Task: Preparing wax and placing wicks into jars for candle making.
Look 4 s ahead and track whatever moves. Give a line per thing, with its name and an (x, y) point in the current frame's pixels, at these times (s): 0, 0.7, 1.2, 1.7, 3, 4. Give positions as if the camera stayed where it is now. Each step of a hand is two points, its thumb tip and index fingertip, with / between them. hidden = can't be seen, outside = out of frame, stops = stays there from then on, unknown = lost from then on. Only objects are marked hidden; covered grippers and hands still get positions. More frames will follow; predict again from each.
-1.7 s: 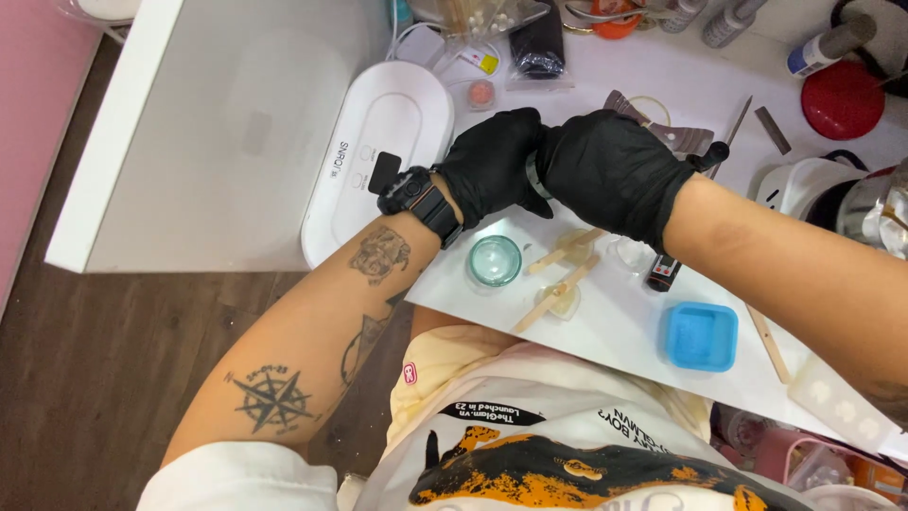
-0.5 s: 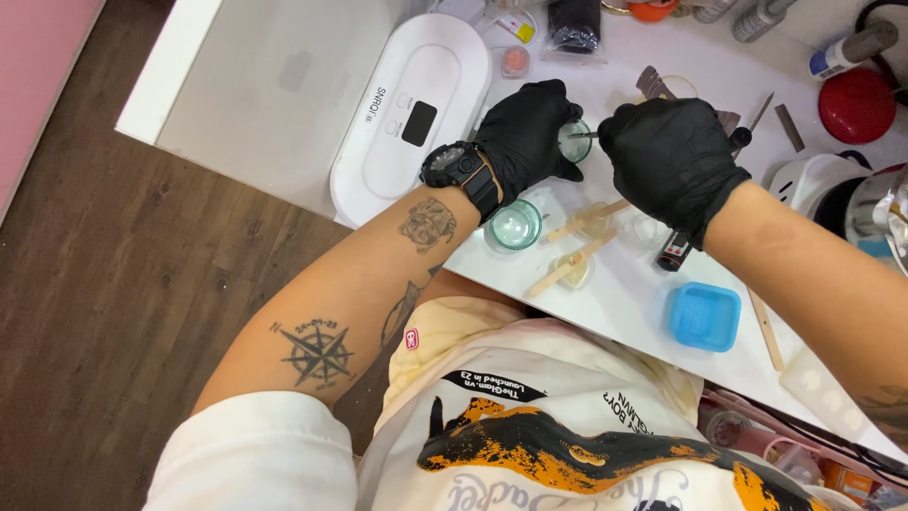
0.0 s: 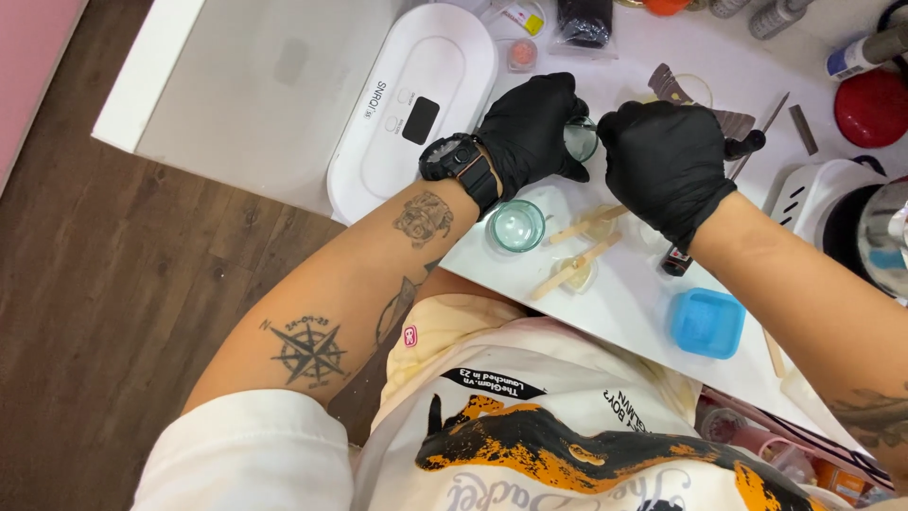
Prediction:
thin metal spatula tool: (587, 125) (587, 151) hidden hidden (588, 143) (602, 154)
left hand: (583, 178)/(576, 118) (588, 180)/(582, 110) (586, 181)/(578, 125) (586, 186)/(580, 122) (591, 189)/(584, 125) (586, 182)/(596, 116)
right hand: (625, 153)/(624, 145) (620, 173)/(618, 167) (621, 159)/(623, 153) (625, 146)/(614, 135) (611, 162)/(628, 169) (634, 172)/(642, 172)

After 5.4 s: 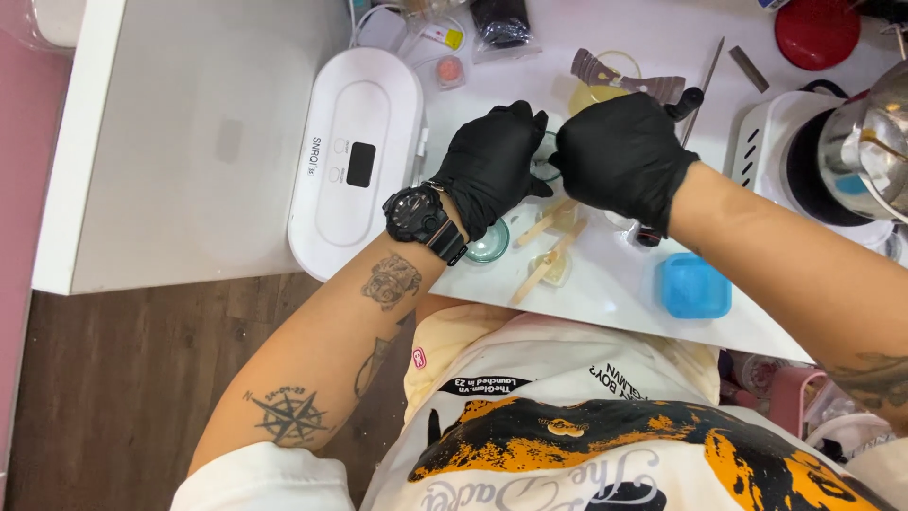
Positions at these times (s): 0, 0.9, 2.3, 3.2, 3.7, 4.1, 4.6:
thin metal spatula tool: hidden hidden (578, 133) outside outside outside outside
left hand: (546, 193)/(543, 131) (551, 190)/(534, 133) (547, 116)/(530, 114) outside outside outside outside
right hand: (571, 171)/(589, 166) (563, 167)/(586, 167) (596, 155)/(602, 164) outside outside outside outside

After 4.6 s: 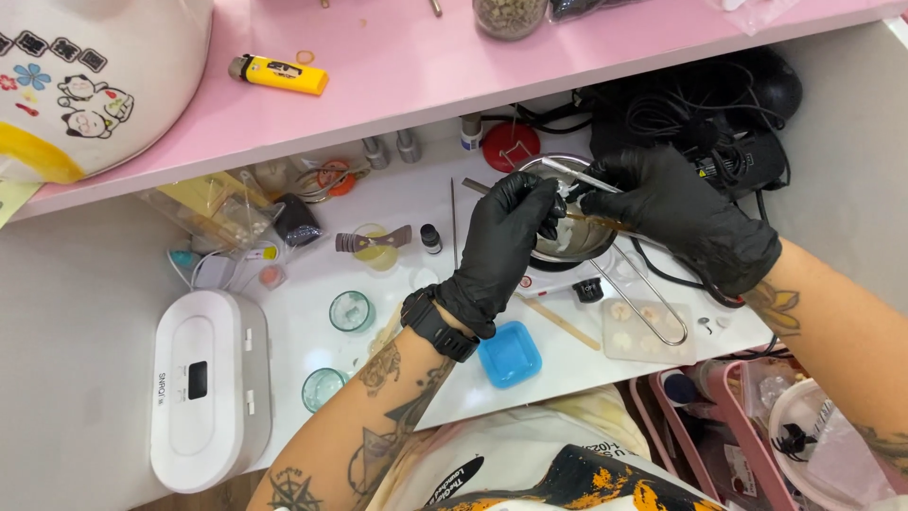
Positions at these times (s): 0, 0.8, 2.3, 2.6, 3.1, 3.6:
thin metal spatula tool: (582, 176) (581, 154) (590, 141) (592, 137) (596, 134) (588, 139)
left hand: (547, 191)/(559, 189) (542, 194)/(551, 196) (566, 196)/(564, 168) (564, 196)/(570, 183) (557, 192)/(574, 185) (549, 179)/(569, 175)
right hand: (584, 204)/(582, 186) (583, 179)/(584, 179) (592, 174)/(583, 172) (590, 171)/(583, 174) (589, 174)/(581, 175) (582, 177)/(575, 171)

